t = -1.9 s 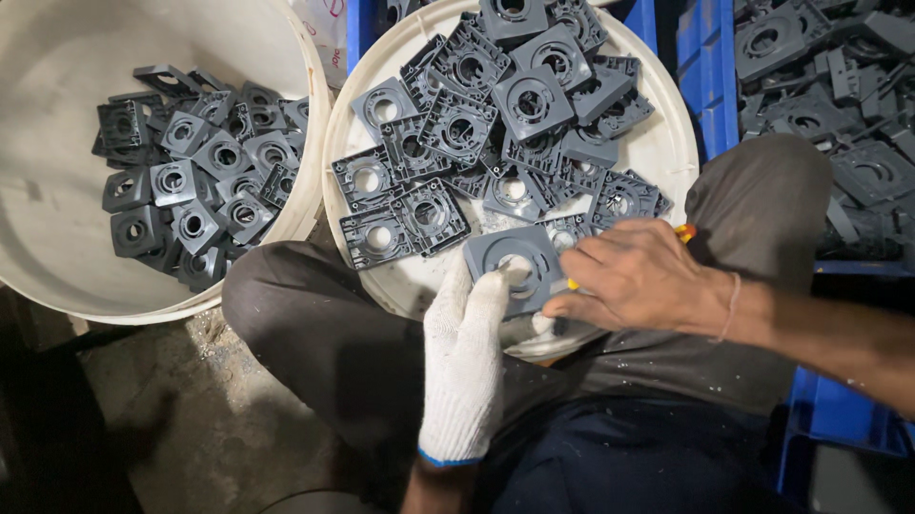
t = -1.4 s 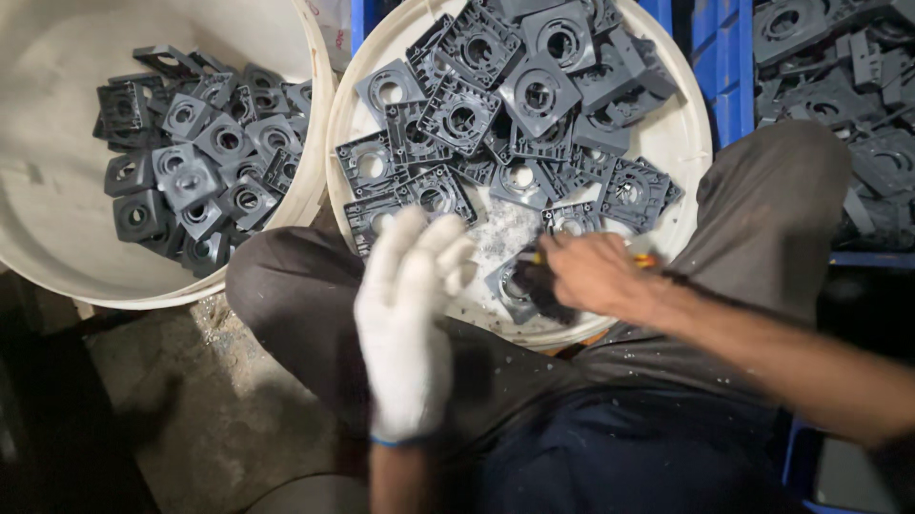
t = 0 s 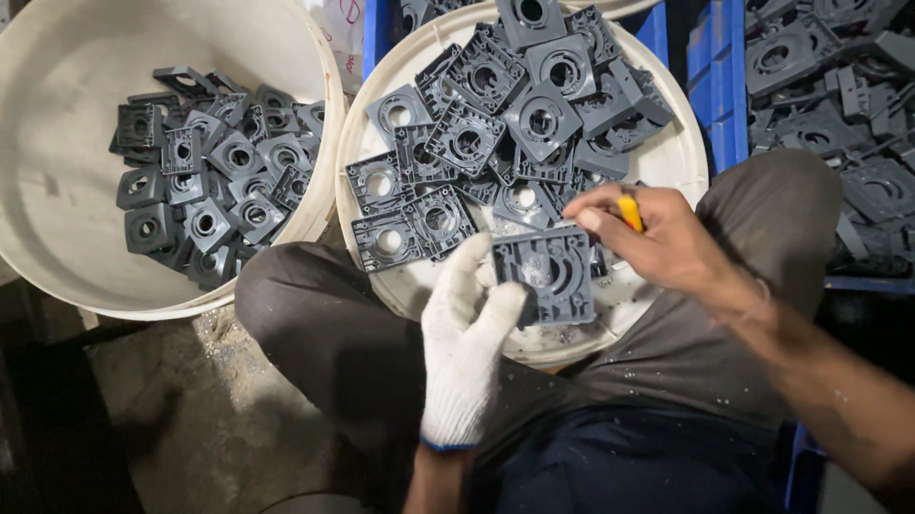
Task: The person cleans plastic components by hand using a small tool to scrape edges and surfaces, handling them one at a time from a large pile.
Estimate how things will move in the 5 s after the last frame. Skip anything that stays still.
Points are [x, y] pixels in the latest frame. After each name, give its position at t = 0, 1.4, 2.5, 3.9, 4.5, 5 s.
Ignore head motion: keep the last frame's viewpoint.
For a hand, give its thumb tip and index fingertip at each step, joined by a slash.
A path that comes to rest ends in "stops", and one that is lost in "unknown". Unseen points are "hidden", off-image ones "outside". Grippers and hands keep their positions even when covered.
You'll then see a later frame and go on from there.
yellow utility knife: [629, 214] [614, 267] [612, 276] [612, 276] [617, 286] [624, 329]
gray square plastic plate: [543, 277] [551, 296] [539, 290] [545, 299] [540, 286] [541, 287]
left hand: [518, 295]/[495, 242] [578, 326]/[518, 224] [567, 327]/[512, 227] [576, 327]/[517, 239] [578, 318]/[510, 226] [581, 315]/[508, 223]
right hand: [582, 234]/[562, 220] [548, 357]/[578, 278] [550, 334]/[577, 285] [554, 340]/[573, 280] [558, 332]/[585, 293] [549, 343]/[560, 272]

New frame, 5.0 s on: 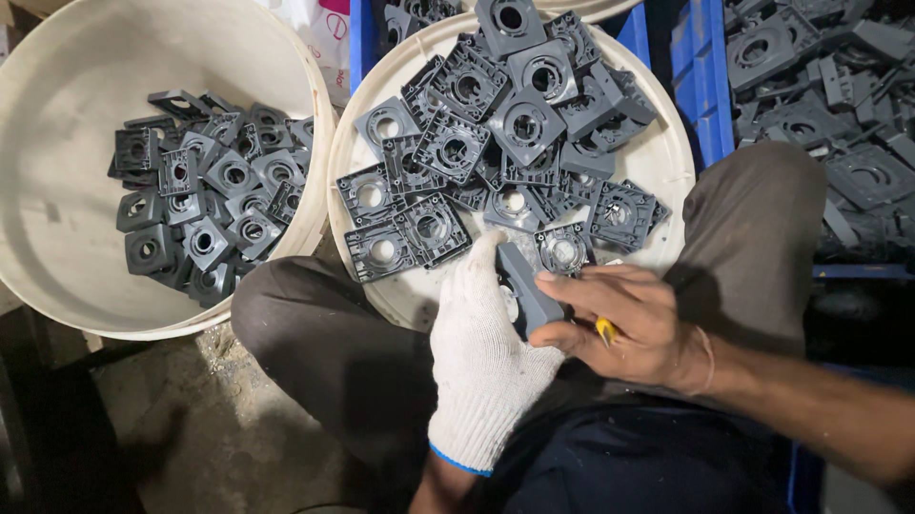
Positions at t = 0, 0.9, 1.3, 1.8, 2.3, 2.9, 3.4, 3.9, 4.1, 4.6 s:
yellow utility knife: [608, 328] [595, 248] [575, 252] [573, 341] [574, 254] [577, 342] [577, 298] [596, 248] [628, 276] [590, 257]
gray square plastic plate: [526, 290] [497, 288] [531, 296] [519, 301] [539, 309] [520, 302] [532, 294] [543, 303] [546, 292] [512, 287]
left hand: [567, 316]/[491, 229] [552, 330]/[488, 223] [604, 366]/[527, 234] [595, 375]/[505, 237] [619, 401]/[533, 245] [614, 392]/[520, 241] [611, 363]/[507, 237] [623, 380]/[518, 236] [619, 374]/[499, 221] [477, 275]/[470, 242]
right hand: [536, 345]/[543, 275] [586, 256]/[561, 239] [562, 256]/[550, 242] [575, 339]/[564, 326] [569, 256]/[556, 244] [585, 344]/[568, 332] [573, 316]/[560, 280] [585, 262]/[574, 233] [574, 301]/[567, 281] [574, 272]/[563, 242]

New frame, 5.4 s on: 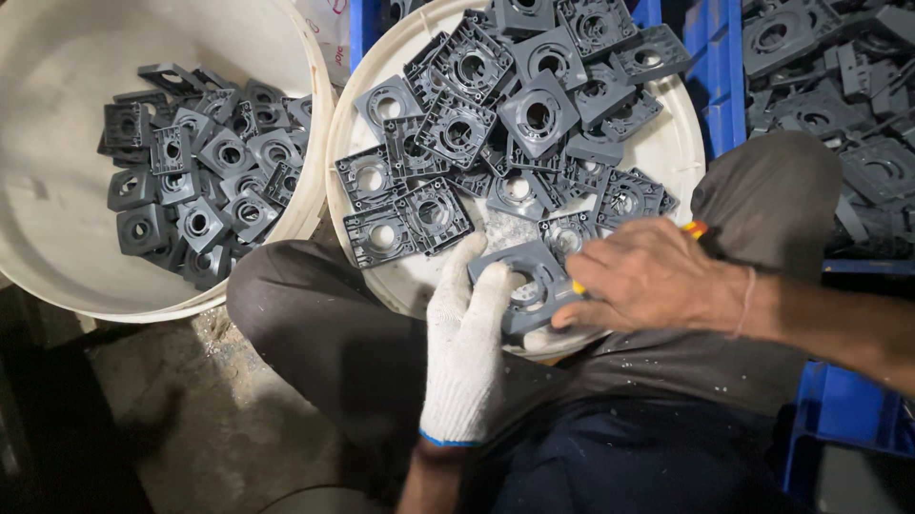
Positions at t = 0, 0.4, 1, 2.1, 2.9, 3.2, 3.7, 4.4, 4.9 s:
yellow utility knife: [632, 260] [583, 229] [401, 225] [555, 318] [568, 252] [564, 254] [568, 302] [568, 252] [575, 281]
gray square plastic plate: [523, 287] [250, 191] [154, 194] stops
gray square plastic plate: [379, 237] [379, 237] [371, 235] [506, 307] [524, 296] [533, 299] [516, 284] [532, 306] [532, 308]
gray square plastic plate: [367, 177] [367, 177] [352, 181] [498, 238] stops
gray square plastic plate: [432, 214] [432, 214] [423, 207] [554, 249] stops
left hand: [496, 269]/[494, 238] [211, 252]/[270, 207] [255, 318]/[278, 271] [414, 285]/[406, 252] [588, 350]/[516, 233] [605, 367]/[523, 234] [602, 352]/[508, 227] [609, 397]/[527, 230] [609, 395]/[530, 243]
right hand: [561, 329]/[598, 280] [543, 253]/[570, 241] [375, 241]/[361, 212] [538, 336]/[522, 325] [565, 260]/[548, 246] [561, 262]/[558, 248] [580, 311]/[556, 294] [563, 251]/[556, 244] [568, 282]/[560, 271]

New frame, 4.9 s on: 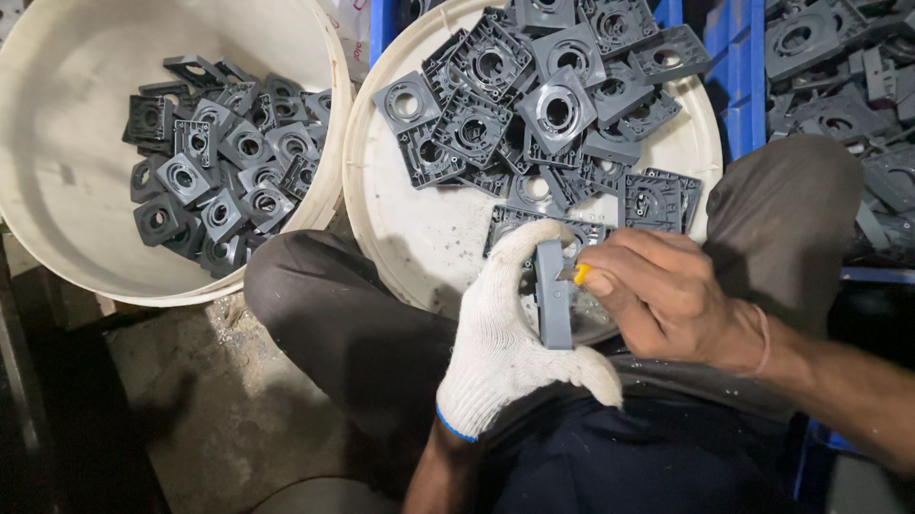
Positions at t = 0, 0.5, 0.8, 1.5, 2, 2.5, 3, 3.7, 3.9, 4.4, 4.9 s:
yellow utility knife: [593, 274] [596, 340] [611, 311] [597, 301] [595, 321] [620, 296] [596, 247] [616, 264] [619, 265] [616, 285] [617, 257]
gray square plastic plate: [552, 294] [545, 287] [544, 289] [549, 288] [543, 289] [531, 266] [535, 279] [559, 282] [562, 281] [546, 267] [564, 279]
left hand: [623, 386]/[550, 234] [621, 396]/[550, 239] [620, 397]/[535, 224] [624, 361]/[530, 220] [623, 365]/[536, 217] [495, 256]/[502, 233] [586, 316]/[524, 229] [591, 310]/[532, 227] [586, 315]/[532, 226] [578, 295]/[508, 209] [594, 305]/[533, 218]
right hand: [587, 274]/[578, 264] [598, 345]/[589, 323] [618, 310]/[592, 313] [587, 306]/[588, 293] [591, 327]/[582, 318] [572, 296]/[582, 270] [581, 265]/[572, 244] [561, 328]/[593, 273] [568, 330]/[592, 269] [556, 317]/[600, 294] [558, 339]/[597, 259]

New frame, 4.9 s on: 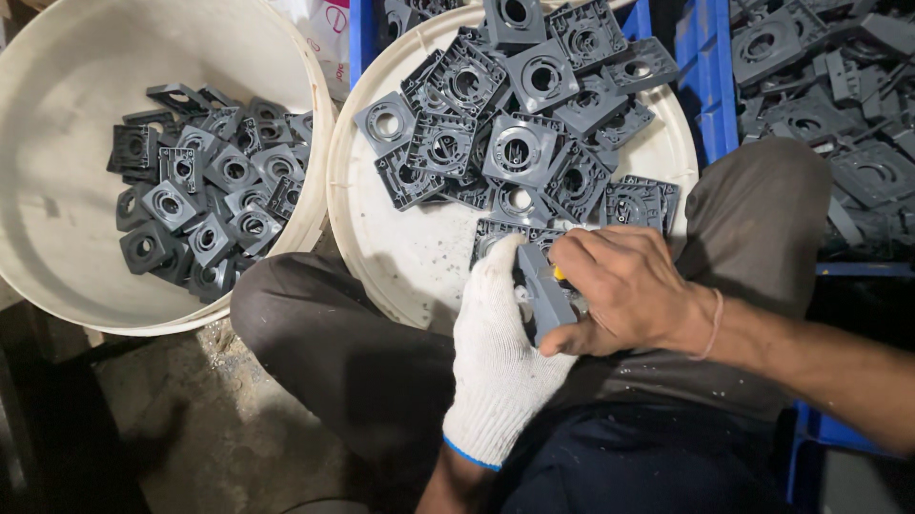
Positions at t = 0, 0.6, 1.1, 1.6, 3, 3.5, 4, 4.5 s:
yellow utility knife: [593, 268] [600, 301] [629, 279] [618, 205] [633, 272] [613, 164] [579, 194] [581, 235]
gray square plastic plate: [543, 293] [539, 294] [532, 286] [551, 304] [522, 278] [190, 176] [247, 192] [247, 192]
gray square plastic plate: [575, 181] [575, 181] [575, 181] [575, 181] [575, 181] [578, 186] [583, 210] [521, 294]
left hand: [574, 316]/[509, 235] [573, 319]/[508, 235] [563, 318]/[476, 218] [538, 309]/[549, 273] [508, 292]/[517, 254] [293, 249]/[321, 213] [512, 286]/[479, 241] [588, 329]/[513, 222]
right hand: [538, 353]/[575, 271] [552, 353]/[561, 267] [570, 290]/[562, 261] [586, 213]/[576, 198] [555, 322]/[594, 285] [576, 166]/[589, 152] [543, 198]/[560, 170] [577, 249]/[551, 229]

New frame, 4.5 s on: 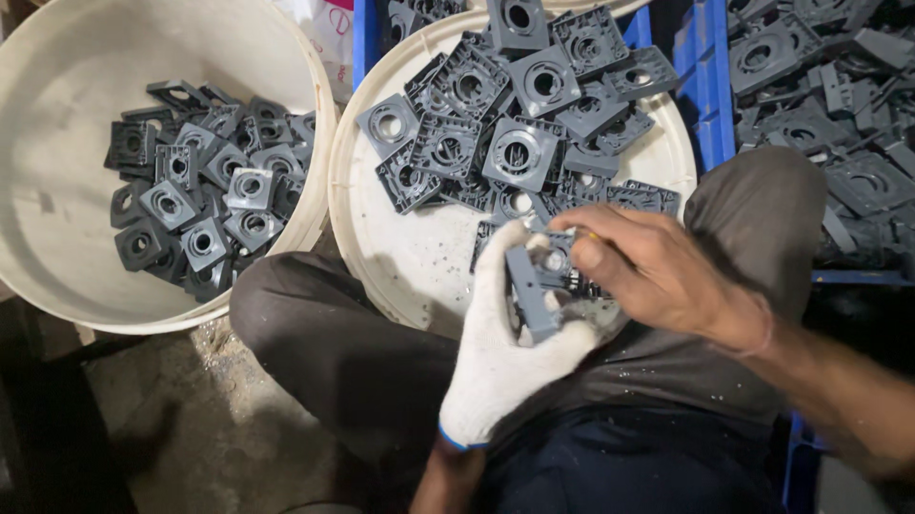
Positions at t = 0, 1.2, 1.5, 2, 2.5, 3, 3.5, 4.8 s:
yellow utility knife: [586, 237] [577, 279] [574, 317] [578, 279] [588, 286] [583, 285] [585, 297] [580, 264]
gray square plastic plate: [530, 293] [538, 295] [524, 296] [540, 300] [538, 302] [537, 311] [537, 315] [523, 294]
left hand: [592, 329]/[518, 223] [613, 363]/[520, 234] [599, 363]/[502, 232] [612, 384]/[523, 237] [616, 371]/[515, 242] [612, 388]/[520, 249] [613, 412]/[529, 260] [586, 322]/[507, 232]
right hand: [582, 250]/[556, 231] [567, 287]/[562, 267] [571, 322]/[559, 308] [575, 285]/[568, 267] [578, 300]/[568, 276] [586, 288]/[576, 281] [584, 296]/[564, 294] [567, 285]/[554, 266]

